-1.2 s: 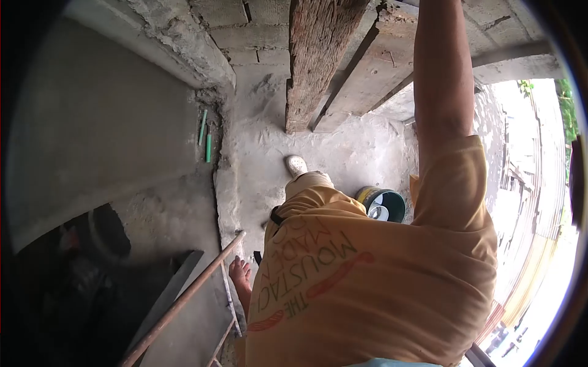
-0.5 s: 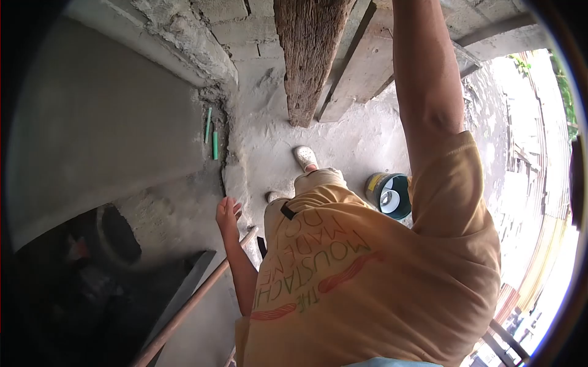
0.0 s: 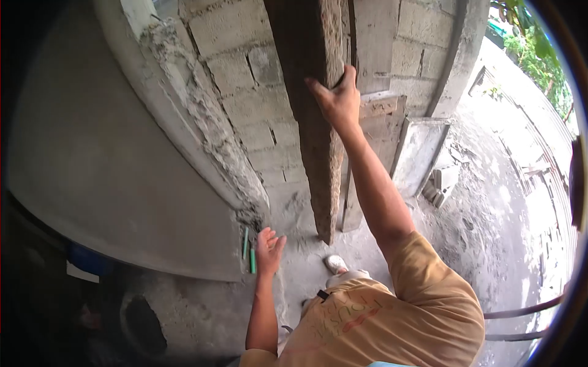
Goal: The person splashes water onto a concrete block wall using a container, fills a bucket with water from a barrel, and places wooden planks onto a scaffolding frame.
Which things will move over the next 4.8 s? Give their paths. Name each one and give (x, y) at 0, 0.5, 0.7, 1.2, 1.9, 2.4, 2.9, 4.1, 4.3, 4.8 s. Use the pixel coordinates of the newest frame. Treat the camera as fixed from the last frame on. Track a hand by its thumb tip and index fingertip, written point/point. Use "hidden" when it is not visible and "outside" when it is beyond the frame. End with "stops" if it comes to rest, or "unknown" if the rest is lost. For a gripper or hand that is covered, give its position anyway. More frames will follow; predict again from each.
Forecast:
long cement-stained wooden plank: (311, 64) outside (220, 23) (277, 128) (302, 121) (335, 114) (402, 274) hidden hidden hidden
left hand: (285, 239)/(269, 230) (318, 161)/(286, 151) (304, 167)/(280, 146) (292, 200)/(260, 209) (331, 224)/(341, 208) (336, 227)/(325, 219) (364, 338)/(339, 341) unknown
right hand: (312, 81)/(342, 66) (325, 101)/(323, 74) (316, 110)/(287, 88) (308, 137)/(293, 108) (340, 119)/(325, 110) (379, 108)/(356, 87) (453, 86)/(405, 49) unknown

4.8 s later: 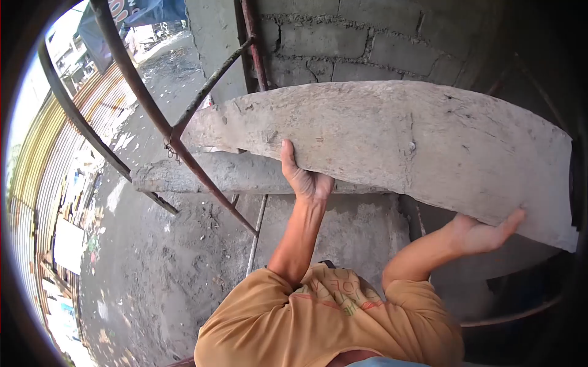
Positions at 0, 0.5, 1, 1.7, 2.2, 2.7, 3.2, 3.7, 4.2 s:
long cement-stained wooden plank: (432, 138) (395, 115) (378, 121) (374, 130) (378, 135) (364, 135) (344, 135) stops
left hand: (285, 143)/(303, 124) (254, 121)/(259, 112) (251, 125)/(253, 120) (271, 125)/(270, 125) (295, 124)/(294, 123) (297, 125)/(300, 125) (292, 126)/(294, 126) (317, 92)/(302, 90) (340, 147)/(335, 140)
right hand: (527, 223)/(531, 197) (435, 136)/(440, 125) (398, 129)/(400, 128) (394, 129)/(392, 131) (395, 135)/(394, 137) (393, 135)/(392, 140) (397, 128)/(388, 139) (421, 106)/(415, 102) (408, 235)/(417, 233)

